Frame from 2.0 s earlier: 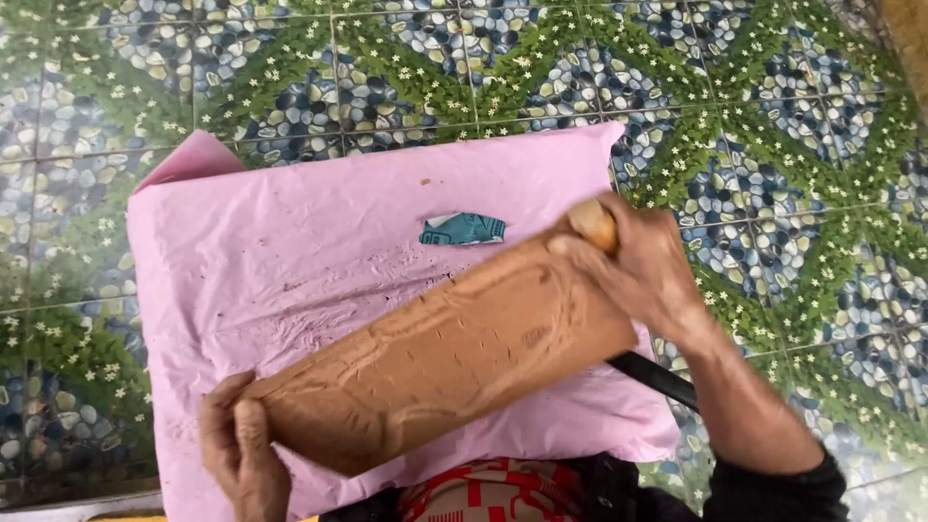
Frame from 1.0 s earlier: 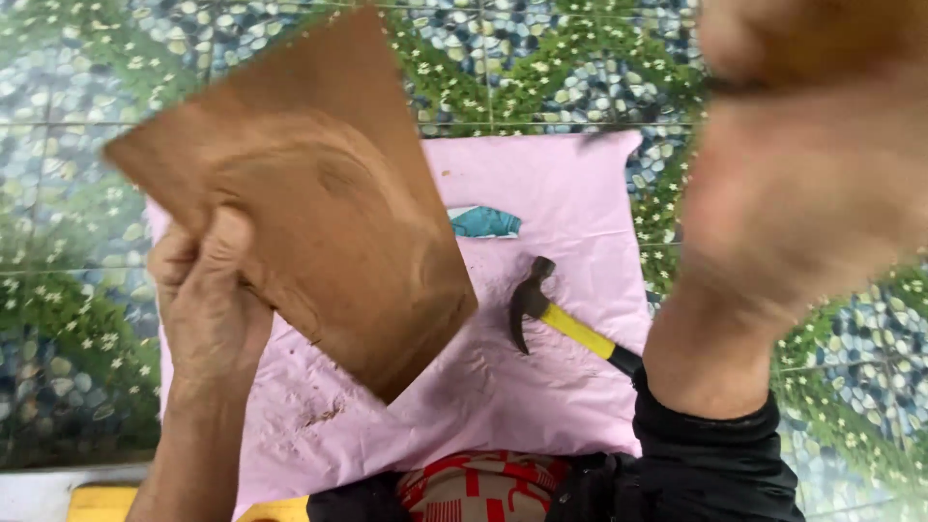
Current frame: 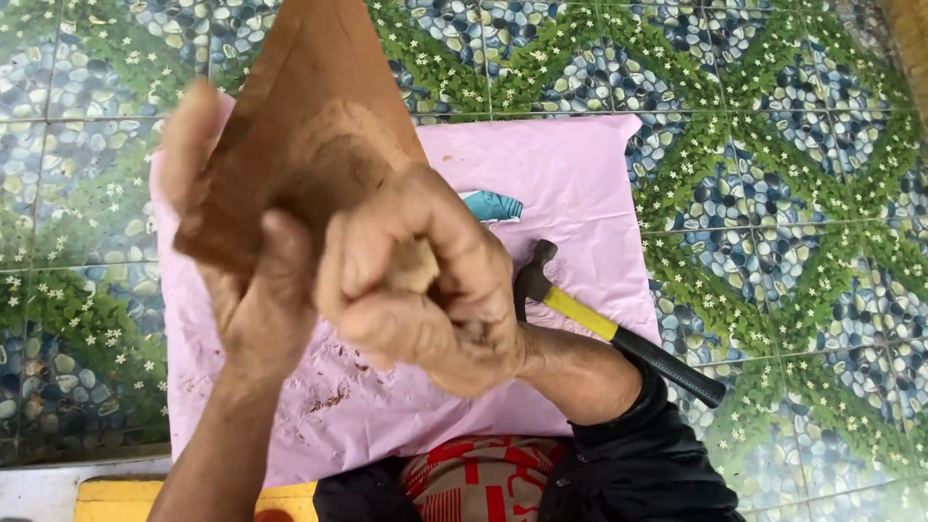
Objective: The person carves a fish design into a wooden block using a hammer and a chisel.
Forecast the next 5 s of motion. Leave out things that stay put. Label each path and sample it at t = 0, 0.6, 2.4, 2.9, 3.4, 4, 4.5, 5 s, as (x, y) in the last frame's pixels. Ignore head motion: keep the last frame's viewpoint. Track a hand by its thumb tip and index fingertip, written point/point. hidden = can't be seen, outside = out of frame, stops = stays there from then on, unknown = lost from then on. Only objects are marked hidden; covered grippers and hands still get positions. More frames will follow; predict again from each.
wooden block with fish carving: (326, 145) (378, 150) (404, 161) (403, 154) (404, 167) (399, 165) (391, 167) (405, 158)
wooden-handled chisel: (410, 273) hidden (487, 323) (480, 320) (474, 318) (451, 309) (491, 313) (474, 322)
left hand: (286, 220)/(189, 102) (342, 125)/(321, 37) (415, 139)/(379, 49) (413, 147)/(380, 54) (416, 139)/(387, 43) (410, 149)/(373, 54) (404, 144)/(370, 47) (426, 152)/(398, 54)
right hand: (366, 305)/(374, 259) (501, 297)/(490, 319) (620, 275)/(618, 292) (496, 324)/(494, 344) (613, 235)/(626, 253) (522, 317)/(527, 347) (704, 358)/(691, 398) (476, 326)/(493, 335)

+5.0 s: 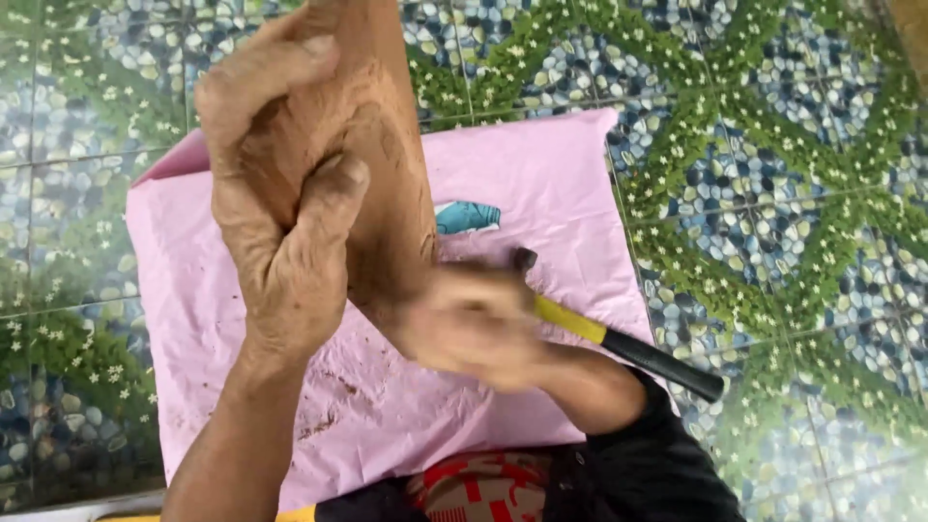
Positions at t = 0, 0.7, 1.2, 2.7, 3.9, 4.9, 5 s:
wooden block with fish carving: (365, 160) (361, 170) (237, 205) (340, 249) (313, 252) stops
wooden-handled chisel: (436, 335) (433, 337) (532, 351) hidden (468, 322) (443, 303) (441, 304)
claw hammer with yellow and black handle: (592, 331) (592, 331) (592, 331) (592, 331) (575, 329) (599, 350) (588, 364)
teal and white paper fish cutout: (464, 218) (464, 218) (464, 218) (533, 211) (502, 221) stops
left hand: (370, 156)/(325, 51) (341, 162)/(286, 63) (164, 179)/(24, 101) (191, 282)/(195, 258) (509, 331)/(514, 294) (479, 318)/(480, 281) (489, 315)/(479, 283)
right hand: (448, 333)/(466, 342) (446, 330)/(472, 328) (668, 331)/(671, 330) (543, 230)/(544, 202) (561, 339)/(577, 304) (612, 372)/(595, 369) (593, 388)/(573, 372)

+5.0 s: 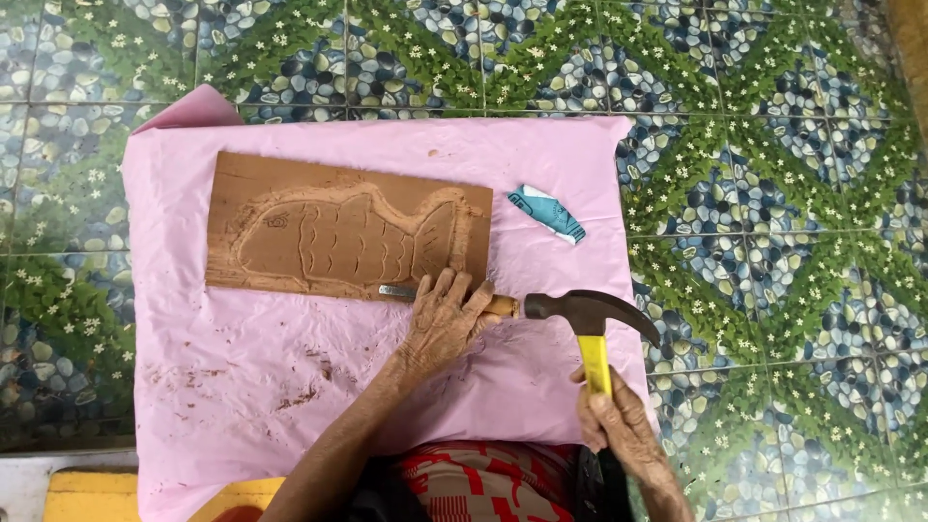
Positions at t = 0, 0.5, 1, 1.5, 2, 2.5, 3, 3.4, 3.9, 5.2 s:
wooden-handled chisel: (450, 300) (438, 297) (425, 299) (425, 300) (437, 304) (438, 306) (431, 302) (418, 302) stops
claw hammer with yellow and black handle: (596, 370) (584, 369) (563, 377) (583, 380) (583, 373) (578, 384) (575, 379) (551, 371) (580, 354) (603, 371)
left hand: (497, 316)/(490, 283) (489, 311)/(477, 279) (473, 301)/(457, 282) (479, 300)/(455, 282) (490, 301)/(472, 291) (499, 316)/(474, 278) (481, 294)/(461, 285) (477, 295)/(450, 284) (467, 293)/(444, 285) (460, 297)/(449, 292)
right hand: (595, 395)/(574, 379) (570, 390)/(561, 380) (549, 394)/(548, 389) (559, 396)/(561, 382) (569, 385)/(559, 383) (569, 396)/(557, 388) (564, 389)/(556, 391) (553, 388)/(545, 389) (571, 372)/(561, 380) (580, 380)/(575, 389)

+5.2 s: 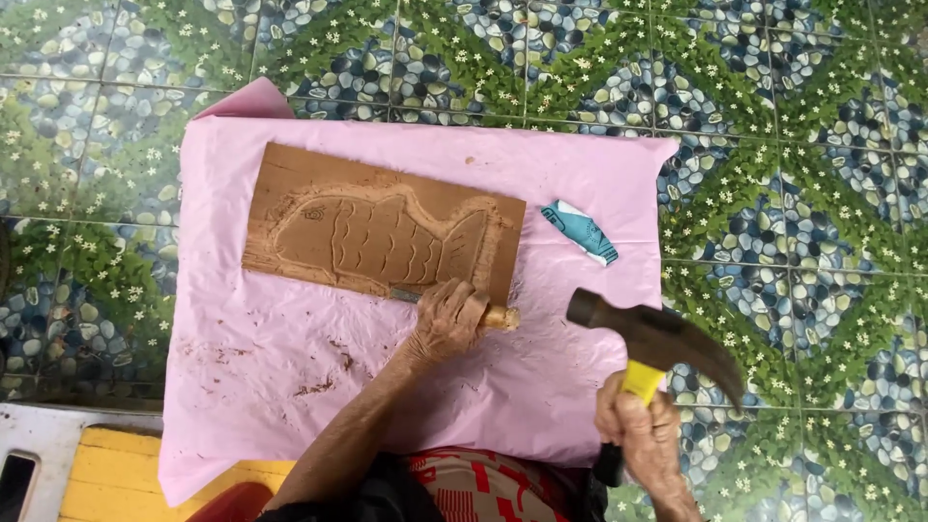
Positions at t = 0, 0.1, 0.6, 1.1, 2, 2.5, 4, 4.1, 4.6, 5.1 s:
wooden-handled chisel: (455, 307) (449, 304) (452, 305) (448, 305) (438, 304) (444, 312) (440, 311) (432, 304) (449, 313) (448, 313)
claw hammer with yellow and black handle: (639, 389) (588, 377) (598, 371) (600, 377) (573, 384) (606, 387) (602, 402) (564, 384) (589, 398) (610, 412)
left hand: (497, 299)/(486, 293) (493, 295)/(484, 294) (485, 300)/(481, 285) (484, 305)/(482, 285) (480, 310)/(466, 303) (482, 324)/(469, 301) (477, 316)/(466, 304) (472, 313)/(462, 303) (493, 328)/(473, 307) (486, 329)/(473, 306)
right hand: (612, 396)/(606, 405) (586, 396)/(580, 394) (586, 383)/(578, 388) (583, 391)/(576, 389) (582, 404)/(576, 408) (592, 400)/(584, 400) (581, 409)/(573, 396) (560, 402)/(556, 375) (581, 413)/(570, 404) (587, 417)/(585, 416)

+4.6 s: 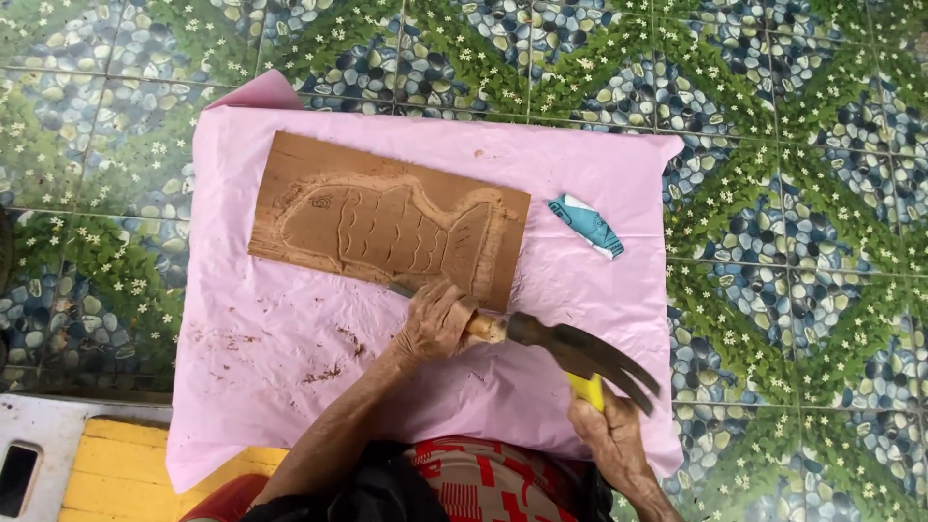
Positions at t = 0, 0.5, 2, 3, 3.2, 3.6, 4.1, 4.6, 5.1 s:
wooden-handled chisel: (448, 309) (446, 309) (439, 306) (421, 298) (426, 301) (426, 299) (424, 297) (251, 266) (247, 280)
claw hammer with yellow and black handle: (589, 393) (610, 407) (579, 394) (561, 373) (587, 391) (568, 380) (574, 372) (562, 324) (532, 285)
left hand: (492, 324)/(471, 303) (485, 325)/(472, 302) (476, 282)/(461, 304) (473, 288)/(453, 295) (463, 276)/(451, 295) (468, 278)/(450, 296) (470, 286)/(449, 293) (279, 242)/(269, 208) (287, 266)/(271, 248)
right hand: (580, 408)/(569, 399) (586, 412)/(584, 410) (576, 407)/(567, 392) (555, 387)/(548, 360) (569, 396)/(564, 372) (565, 393)/(563, 369) (562, 386)/(562, 345) (544, 338)/(539, 327) (520, 295)/(521, 294)

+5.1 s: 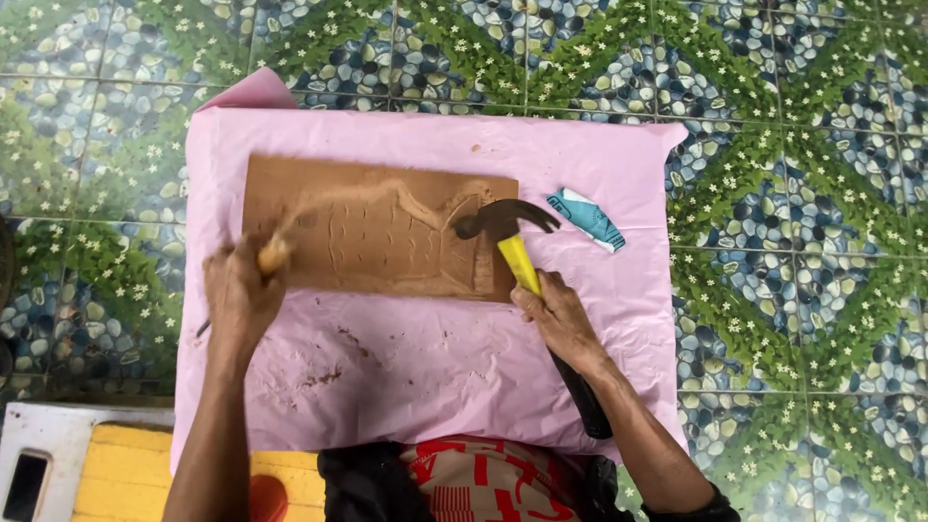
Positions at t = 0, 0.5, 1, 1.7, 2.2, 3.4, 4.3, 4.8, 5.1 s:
wooden-handled chisel: (246, 281) (452, 323) (484, 299) (469, 299) (464, 299) (463, 310) (449, 311) (436, 309) (426, 301)
claw hammer with yellow and black handle: (529, 281) (595, 306) (646, 353) (596, 357) (618, 352) (613, 370) (582, 377) (591, 378) (581, 361)
left hand: (286, 267)/(269, 249) (491, 318)/(476, 308) (524, 284)/(510, 282) (522, 276)/(496, 273) (507, 272)/(486, 277) (498, 285)/(490, 288) (495, 300)/(476, 295) (482, 299)/(459, 298) (457, 289)/(447, 288)
right hand: (517, 291)/(519, 290) (581, 316)/(581, 338) (628, 365)/(623, 362) (589, 379)/(588, 371) (601, 369)/(594, 353) (595, 380)/(587, 375) (574, 393)/(572, 367) (573, 390)/(566, 371) (563, 376)/(562, 352)

